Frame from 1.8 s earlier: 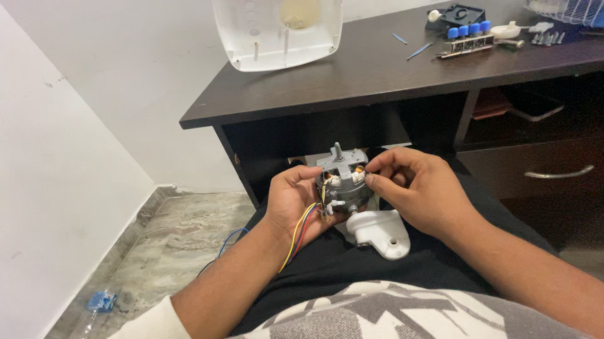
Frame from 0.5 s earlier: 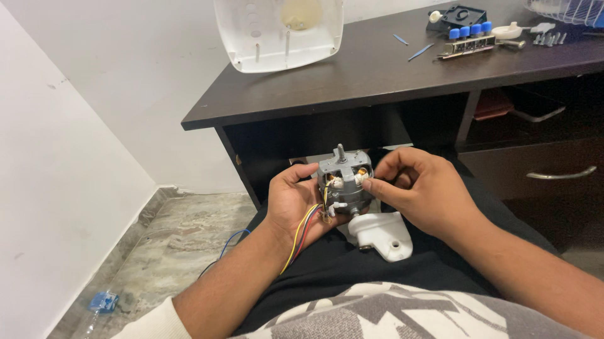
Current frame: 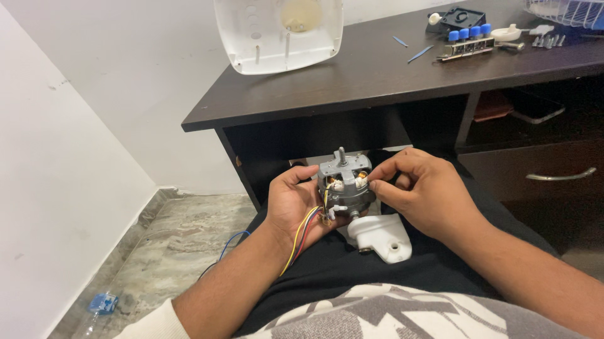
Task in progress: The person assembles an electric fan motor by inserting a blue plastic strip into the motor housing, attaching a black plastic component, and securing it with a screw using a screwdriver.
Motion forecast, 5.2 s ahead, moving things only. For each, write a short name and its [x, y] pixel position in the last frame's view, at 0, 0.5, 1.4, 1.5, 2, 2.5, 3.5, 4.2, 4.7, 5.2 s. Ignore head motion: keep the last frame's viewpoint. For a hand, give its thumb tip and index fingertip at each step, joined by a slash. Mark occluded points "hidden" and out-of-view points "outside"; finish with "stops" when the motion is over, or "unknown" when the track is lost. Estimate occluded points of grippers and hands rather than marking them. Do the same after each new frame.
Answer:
gray fan motor with white bracket and wires: [347, 187] [347, 186] [346, 187] [346, 187] [340, 186] [335, 161] [401, 231] [394, 234] stops
long blue plastic strip: [420, 55] [420, 55] [409, 70] [407, 71] [401, 79] [442, 90] [472, 194] [450, 199] [441, 204] [437, 205]
left hand: [314, 166]/[351, 170] [314, 166]/[351, 170] [326, 158]/[353, 162] [329, 158]/[355, 167] [314, 148]/[349, 164] [348, 108]/[358, 148] [422, 187]/[416, 227] [414, 190]/[409, 221] [411, 190]/[409, 216] [409, 190]/[411, 216]
right hand: [374, 187]/[376, 187] [370, 188]/[386, 191] [382, 66]/[410, 70] [385, 77]/[414, 87] [409, 92]/[401, 83] [471, 63]/[471, 57] [495, 160]/[493, 153] [461, 174]/[454, 158] [459, 191]/[436, 173] [452, 191]/[428, 172]

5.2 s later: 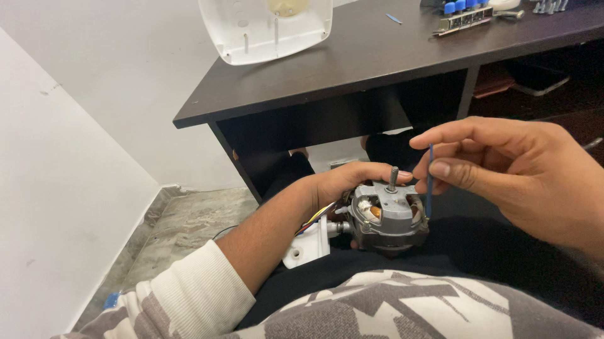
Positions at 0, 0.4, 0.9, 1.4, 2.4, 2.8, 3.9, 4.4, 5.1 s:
long blue plastic strip: [429, 182] [432, 181] [433, 184] [444, 191] [437, 186] [437, 200] [438, 189] [440, 212] [439, 175]
left hand: [402, 169]/[407, 195] [403, 172]/[406, 196] [405, 171]/[405, 197] [409, 172]/[407, 203] [404, 173]/[404, 202] [408, 173]/[398, 212] [407, 174]/[404, 208] [407, 173]/[401, 212] [402, 168]/[402, 199]
right hand: [445, 167]/[420, 150] [448, 165]/[425, 149] [439, 169]/[427, 155] [446, 186]/[439, 176] [433, 181]/[447, 185] [438, 201]/[450, 202] [437, 200]/[433, 187] [444, 196]/[446, 195] [421, 188]/[419, 170]

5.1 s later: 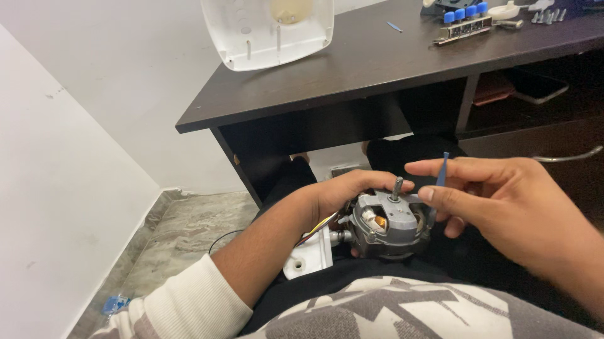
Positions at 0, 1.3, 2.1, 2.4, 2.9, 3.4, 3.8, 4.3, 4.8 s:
long blue plastic strip: [441, 184] [438, 189] [439, 193] [439, 197] [435, 201] [438, 196] [432, 196] [434, 194] [436, 190]
left hand: [404, 176]/[404, 207] [447, 163]/[438, 164] [445, 163]/[441, 166] [444, 162]/[445, 164] [441, 164]/[446, 165] [440, 174]/[446, 172] [437, 172]/[440, 176] [444, 176]/[446, 173] [440, 173]/[451, 172]
right hand: [423, 196]/[420, 178] [427, 205]/[434, 209] [433, 196]/[433, 201] [444, 182]/[433, 194] [440, 193]/[433, 196] [435, 200]/[446, 206] [435, 191]/[434, 201] [436, 196]/[441, 196] [440, 197]/[440, 200]

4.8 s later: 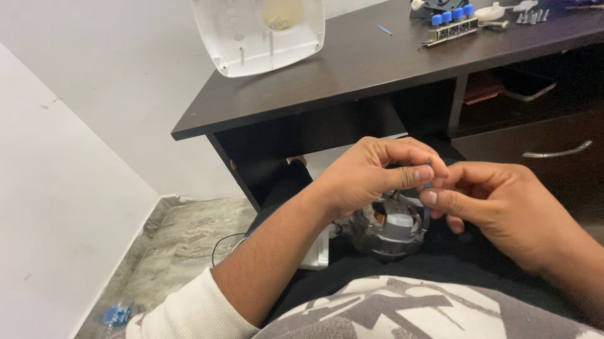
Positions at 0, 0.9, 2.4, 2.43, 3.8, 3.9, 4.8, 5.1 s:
long blue plastic strip: [428, 191] [439, 186] [423, 194] [423, 194] [415, 189] [417, 192] [421, 190] [425, 190]
left hand: [429, 175]/[440, 173] [428, 175]/[433, 168] [422, 179]/[427, 178] [422, 178]/[427, 177] [417, 169]/[424, 173] [418, 172]/[427, 175] [422, 179]/[426, 180] [425, 177]/[433, 175]
right hand: [432, 198]/[432, 200] [442, 191]/[442, 183] [424, 199]/[426, 200] [424, 198]/[428, 200] [417, 184]/[414, 196] [420, 187]/[418, 196] [424, 194]/[426, 196] [425, 196]/[434, 195]

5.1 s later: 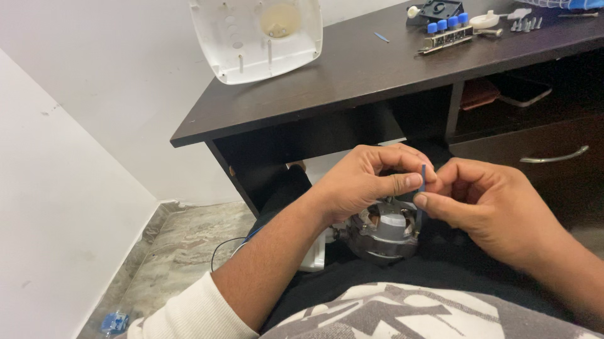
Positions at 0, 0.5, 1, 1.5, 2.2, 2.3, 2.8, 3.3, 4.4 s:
right hand: [422, 201]/[431, 200] [419, 196]/[417, 197] [418, 197]/[422, 203] [420, 201]/[428, 203] [422, 200]/[426, 208] [419, 200]/[424, 208] [422, 208]/[435, 211] [422, 208]/[429, 214] [418, 198]/[433, 209]

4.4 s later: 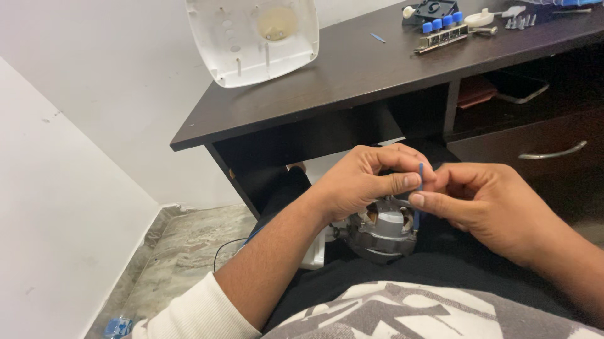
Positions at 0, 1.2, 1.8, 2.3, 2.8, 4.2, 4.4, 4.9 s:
left hand: [417, 182]/[426, 177] [413, 180]/[418, 184] [412, 180]/[417, 180] [415, 178]/[414, 180] [415, 182]/[417, 183] [415, 183]/[414, 184] [415, 184]/[418, 184] [415, 185]/[417, 188]
right hand: [416, 198]/[431, 209] [410, 191]/[420, 206] [407, 189]/[416, 210] [410, 195]/[413, 205] [410, 197]/[425, 207] [412, 194]/[421, 209] [411, 197]/[426, 214] [408, 195]/[418, 212]

